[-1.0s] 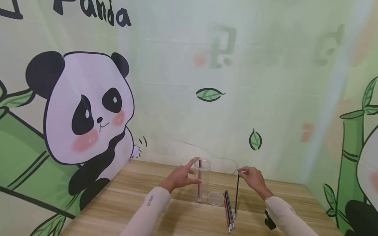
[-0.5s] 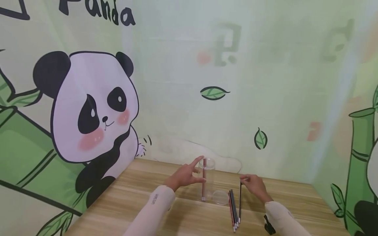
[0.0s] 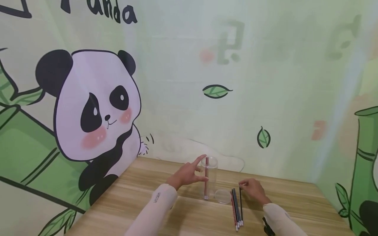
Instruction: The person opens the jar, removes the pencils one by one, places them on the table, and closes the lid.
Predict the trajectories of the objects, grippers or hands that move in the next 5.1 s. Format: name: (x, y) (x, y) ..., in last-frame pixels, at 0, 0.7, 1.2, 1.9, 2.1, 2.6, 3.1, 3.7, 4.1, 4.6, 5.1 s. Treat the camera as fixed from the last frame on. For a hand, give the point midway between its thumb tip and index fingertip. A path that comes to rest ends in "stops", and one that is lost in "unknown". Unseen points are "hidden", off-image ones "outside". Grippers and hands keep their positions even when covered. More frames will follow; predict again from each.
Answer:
right hand: (234, 180) (231, 183) (231, 183) (233, 174) (233, 171) (229, 161) (223, 155) (213, 152) (206, 154) stops

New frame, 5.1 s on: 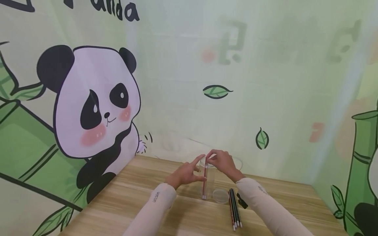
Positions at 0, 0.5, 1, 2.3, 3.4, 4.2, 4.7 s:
yellow striped pencil: (206, 178) (206, 176) (211, 165) (223, 146) (239, 165) (243, 199) (240, 206)
right hand: (204, 156) (205, 153) (210, 143) (227, 127) (237, 142) (237, 171) (232, 180)

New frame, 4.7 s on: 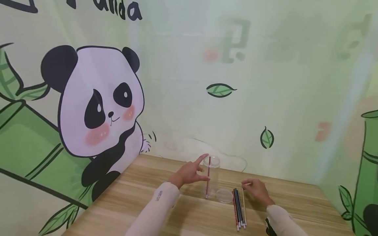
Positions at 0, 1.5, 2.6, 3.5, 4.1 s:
right hand: (236, 180) (233, 183) (228, 157) (211, 153) (206, 155)

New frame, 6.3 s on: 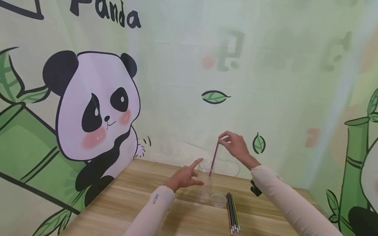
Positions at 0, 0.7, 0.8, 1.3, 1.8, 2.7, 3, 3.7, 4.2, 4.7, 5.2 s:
red striped pencil: (214, 159) (220, 147) (222, 145) (234, 156) (241, 185) (239, 208) (238, 211) stops
right hand: (215, 138) (223, 127) (224, 126) (231, 133) (234, 159) (230, 182) (229, 185) (228, 187) (227, 186) (215, 187) (211, 193)

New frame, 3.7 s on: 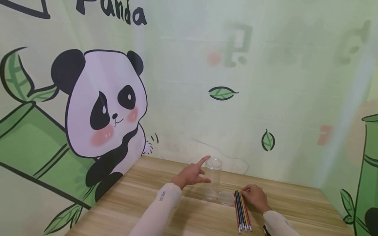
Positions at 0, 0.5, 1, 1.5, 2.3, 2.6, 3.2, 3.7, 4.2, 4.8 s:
clear plastic jar lid: (226, 198) (226, 198) (226, 198) (226, 198) (236, 163) (228, 157) (214, 161) stops
right hand: (236, 186) (235, 185) (223, 185) (219, 191) (227, 160) (220, 153) (209, 157) stops

